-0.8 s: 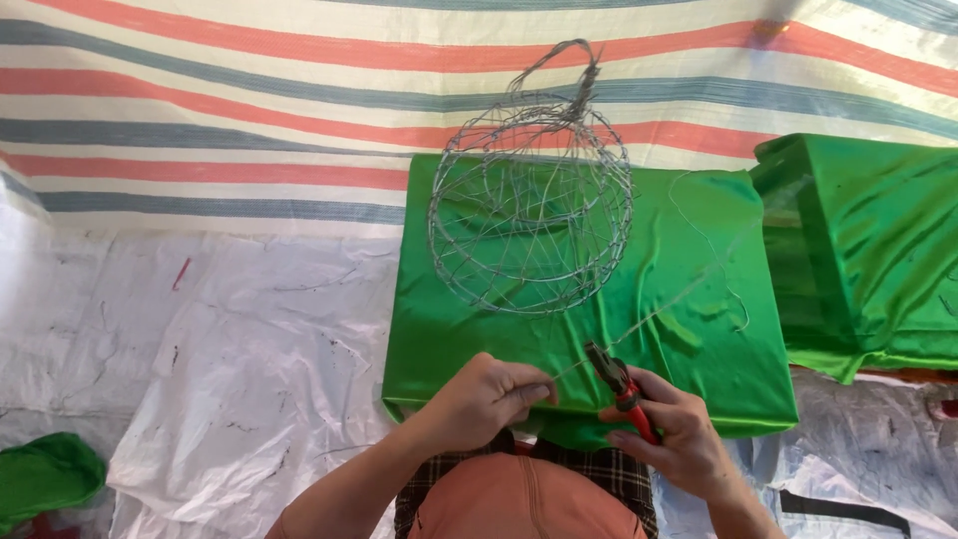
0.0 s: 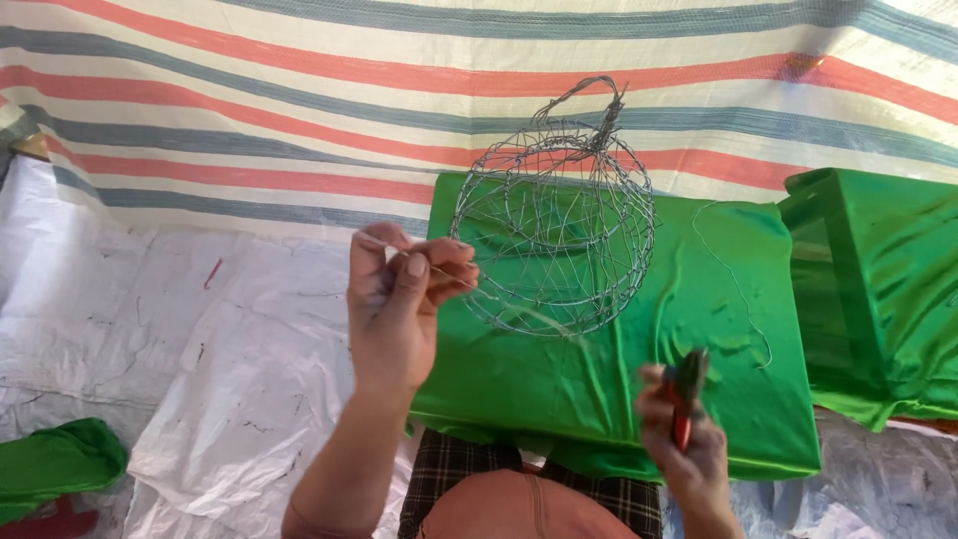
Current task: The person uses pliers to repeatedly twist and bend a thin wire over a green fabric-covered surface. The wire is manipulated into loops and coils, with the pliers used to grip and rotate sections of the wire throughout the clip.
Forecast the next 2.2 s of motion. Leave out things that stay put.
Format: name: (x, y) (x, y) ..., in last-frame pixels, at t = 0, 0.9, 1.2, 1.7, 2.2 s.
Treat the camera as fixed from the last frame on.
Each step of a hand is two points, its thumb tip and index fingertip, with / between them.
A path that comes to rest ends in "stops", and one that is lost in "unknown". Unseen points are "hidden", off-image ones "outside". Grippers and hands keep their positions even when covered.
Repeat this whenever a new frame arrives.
red and black pliers: (686, 395) (678, 367) stops
thin straight wire: (476, 290) (516, 326) (481, 320) (486, 329) (483, 267)
left hand: (421, 260)/(410, 253) (428, 292)/(419, 295) (419, 293)/(411, 297) (451, 292)/(459, 287) (523, 308)/(536, 309)
right hand: (648, 430)/(640, 411) (645, 433)/(645, 429) (632, 376)/(631, 366) (597, 442)/(589, 429) (588, 391)/(590, 359)

